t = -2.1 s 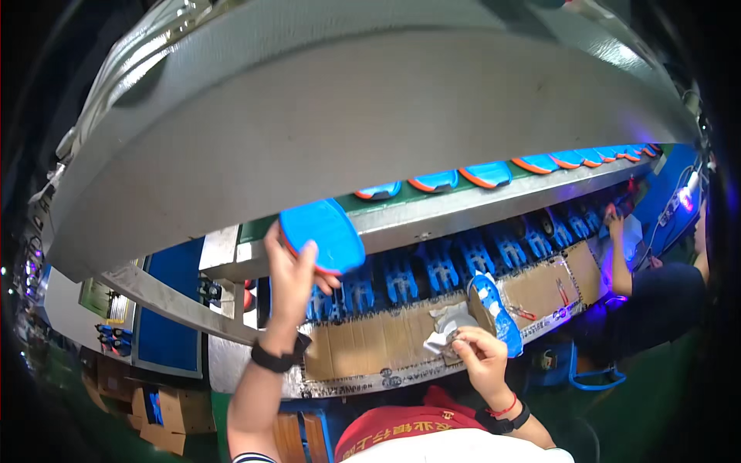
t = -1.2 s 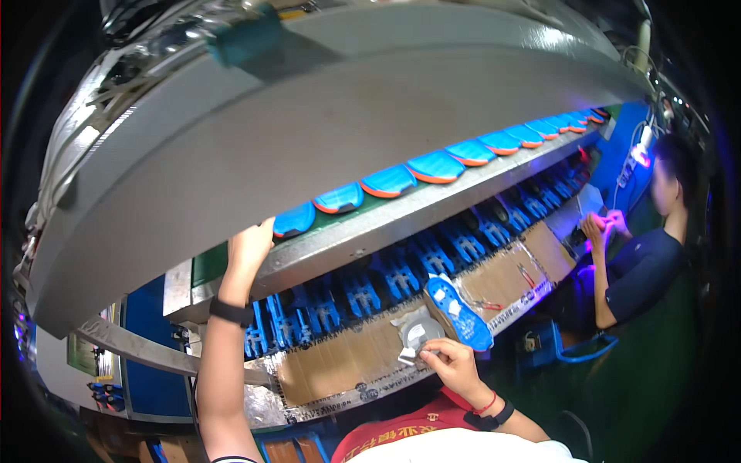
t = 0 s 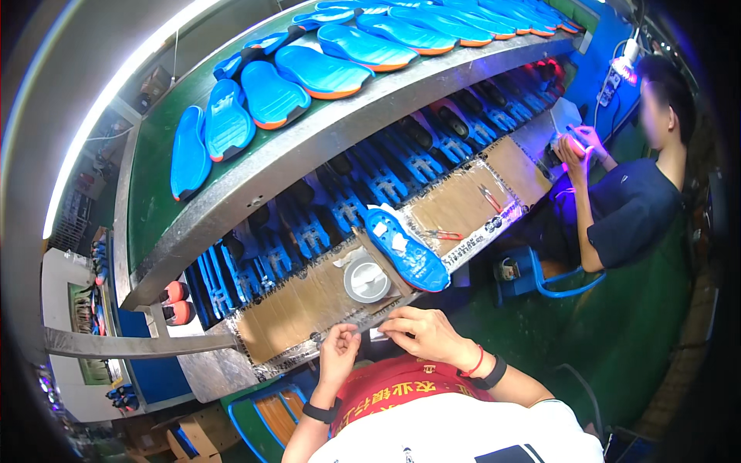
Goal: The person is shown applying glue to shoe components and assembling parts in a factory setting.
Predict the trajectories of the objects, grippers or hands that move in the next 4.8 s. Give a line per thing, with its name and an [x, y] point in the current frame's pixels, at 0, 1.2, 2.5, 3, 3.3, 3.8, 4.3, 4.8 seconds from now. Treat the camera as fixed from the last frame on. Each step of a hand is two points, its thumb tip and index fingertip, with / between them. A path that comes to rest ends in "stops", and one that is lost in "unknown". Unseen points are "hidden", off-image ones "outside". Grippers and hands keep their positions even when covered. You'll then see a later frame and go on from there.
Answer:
small glue applicator with white pad: [381, 333] [433, 280] [430, 284] [419, 288] [415, 280] [396, 277] [345, 320] [334, 335]
left hand: [359, 336]/[355, 328] [376, 332]/[372, 325] [377, 332]/[374, 325] [374, 339]/[370, 331] [373, 343]/[368, 336] [360, 358]/[355, 352] [351, 370]/[344, 360] [353, 378]/[347, 367]
right hand: [392, 333]/[384, 328] [445, 266]/[445, 266] [442, 271]/[441, 273] [433, 278]/[429, 277] [428, 277]/[426, 272] [413, 275]/[407, 268] [361, 317]/[355, 312] [347, 331]/[343, 326]

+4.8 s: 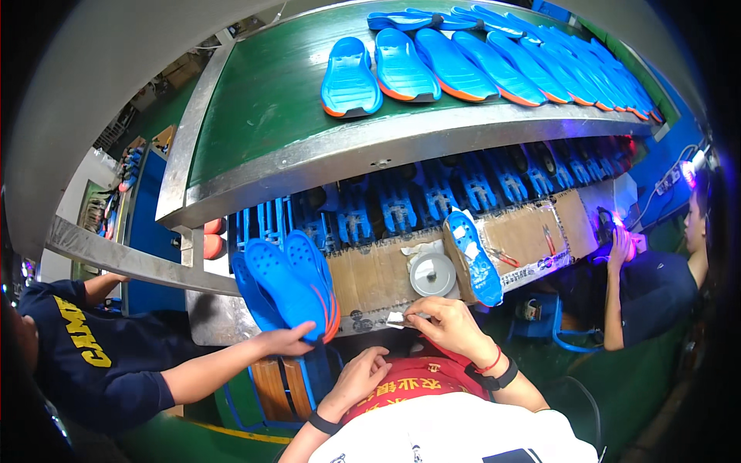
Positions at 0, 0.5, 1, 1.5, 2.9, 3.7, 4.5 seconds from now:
small glue applicator with white pad: [399, 319] [419, 321] [422, 298] [436, 276] [400, 302] hidden [457, 288]
blue and orange shoe sole: [287, 287] [287, 287] [287, 287] [280, 298] [341, 232] [349, 239] [387, 163]
left hand: [390, 366]/[385, 353] [404, 364]/[399, 352] [302, 342]/[289, 336] [306, 335]/[292, 324] [367, 301]/[348, 268] [368, 306]/[349, 272] [387, 215]/[369, 188]
right hand: [415, 318]/[411, 313] [431, 321]/[427, 316] [426, 303]/[426, 298] [437, 284]/[438, 280] [415, 311]/[417, 305] unknown

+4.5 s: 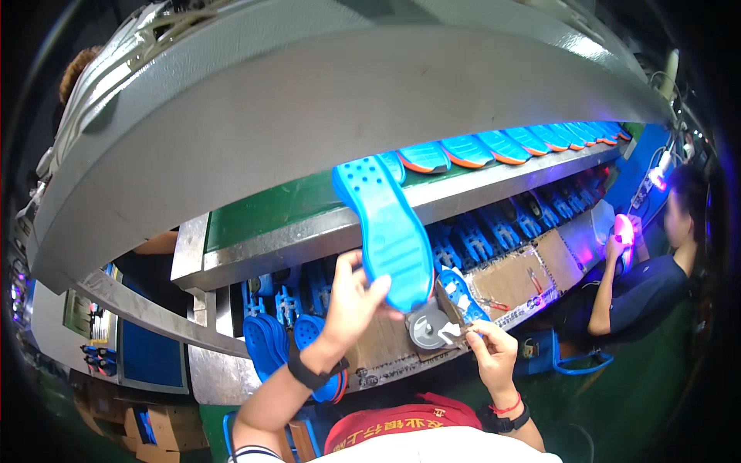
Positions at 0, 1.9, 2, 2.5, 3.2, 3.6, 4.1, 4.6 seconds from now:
small glue applicator with white pad: [454, 331] [393, 355] [391, 353] [393, 350] [435, 327] [422, 329] stops
blue and orange shoe sole: [388, 231] [367, 131] stops
blue and orange shoe sole: [315, 345] [327, 304] [331, 302] [338, 304] [354, 253] [338, 172] stops
left hand: [389, 275]/[371, 254] [358, 361]/[340, 345] [361, 359]/[343, 346] [364, 359]/[346, 345] [378, 320]/[350, 300] [338, 239]/[341, 232] [312, 384]/[298, 373] [311, 391]/[303, 380]
right hand: [469, 336]/[470, 332] [407, 360]/[409, 353] [406, 359]/[406, 353] [407, 355]/[408, 347] [451, 332]/[452, 325] [438, 339]/[439, 333] [436, 340]/[435, 333] [431, 340]/[431, 333]

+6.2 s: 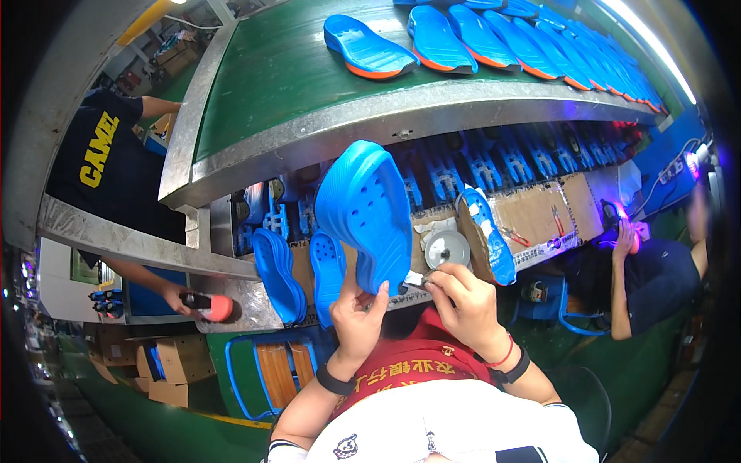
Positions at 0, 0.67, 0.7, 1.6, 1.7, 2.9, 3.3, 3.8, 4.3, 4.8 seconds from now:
small glue applicator with white pad: [417, 280] [492, 253] [489, 254] [429, 282] [429, 281] [411, 274] [419, 267] [426, 266] [438, 263] [441, 251]
blue and orange shoe sole: [366, 216] [428, 55] [426, 33] [386, 3] stops
blue and orange shoe sole: [279, 275] [279, 275] [279, 275] [279, 275] [279, 275] [364, 212] [362, 214] [366, 182] [345, 56] [345, 56]
left hand: [384, 285]/[361, 258] [404, 72]/[403, 68] [408, 56]/[408, 56] [274, 307]/[265, 304] [269, 307]/[259, 302] [377, 281]/[361, 263] [377, 282]/[360, 262] [386, 257]/[359, 233] [357, 159]/[348, 144] [323, 301]/[312, 292]
right hand: [432, 285]/[434, 277] [511, 258]/[509, 253] [507, 259]/[506, 255] [445, 281]/[445, 276] [444, 281]/[444, 276] [424, 283]/[428, 274] [433, 276]/[436, 268] [445, 274]/[450, 266] [451, 273]/[455, 268] [448, 264]/[450, 261]

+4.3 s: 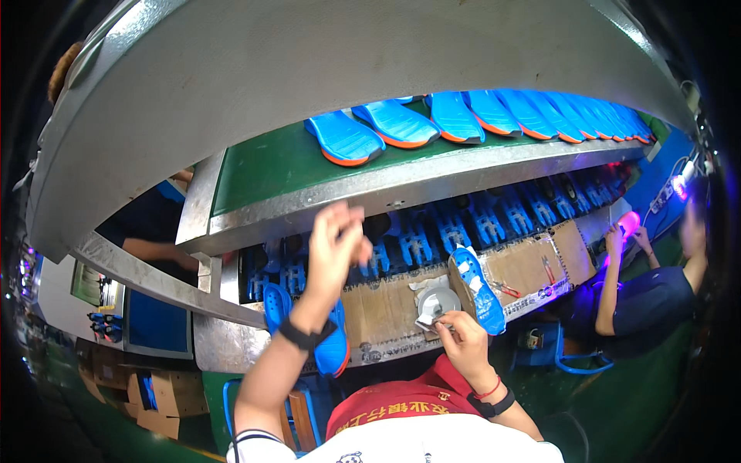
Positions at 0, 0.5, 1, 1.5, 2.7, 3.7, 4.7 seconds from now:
small glue applicator with white pad: [428, 318] [434, 307] [433, 308] [431, 306] [397, 324] [449, 304] [415, 336]
blue and orange shoe sole: [332, 341] [332, 341] [328, 327] [324, 311] [338, 273] hidden [354, 87]
blue and orange shoe sole: [277, 308] [277, 308] [277, 308] [277, 308] [277, 308] [277, 308] [284, 325]
left hand: [355, 228]/[347, 212] [321, 351]/[311, 342] [316, 352]/[310, 346] [315, 349]/[310, 332] [367, 329]/[349, 305] [382, 109]/[372, 93] [275, 344]/[277, 343]
right hand: [440, 327]/[443, 323] [440, 318]/[443, 315] [440, 320]/[440, 315] [440, 320]/[439, 315] [411, 332]/[413, 324] [465, 312]/[464, 306] [428, 336]/[428, 332]

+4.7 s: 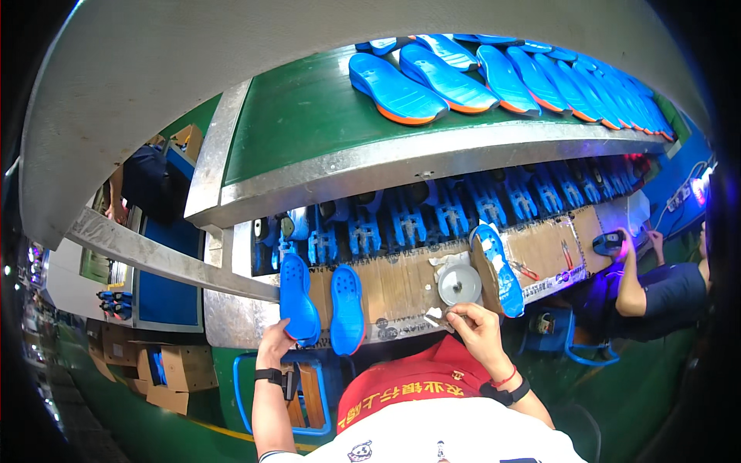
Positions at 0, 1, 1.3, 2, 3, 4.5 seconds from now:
small glue applicator with white pad: [438, 316] [423, 311] [430, 307] [478, 288] [454, 286] [424, 307]
blue and orange shoe sole: [299, 299] [368, 248] [368, 250] [370, 148] [354, 97] [354, 97]
blue and orange shoe sole: [346, 308] [346, 308] [346, 308] [346, 308] [342, 299] [372, 257]
left hand: [289, 318]/[291, 316] [390, 311]/[374, 296] [390, 314]/[374, 297] [379, 190]/[357, 170] [335, 332]/[334, 327] [396, 316]/[377, 291]
right hand: [451, 317]/[451, 313] [439, 318]/[441, 311] [444, 313]/[447, 308] [492, 299]/[494, 292] [459, 298]/[458, 294] [439, 313]/[441, 307]

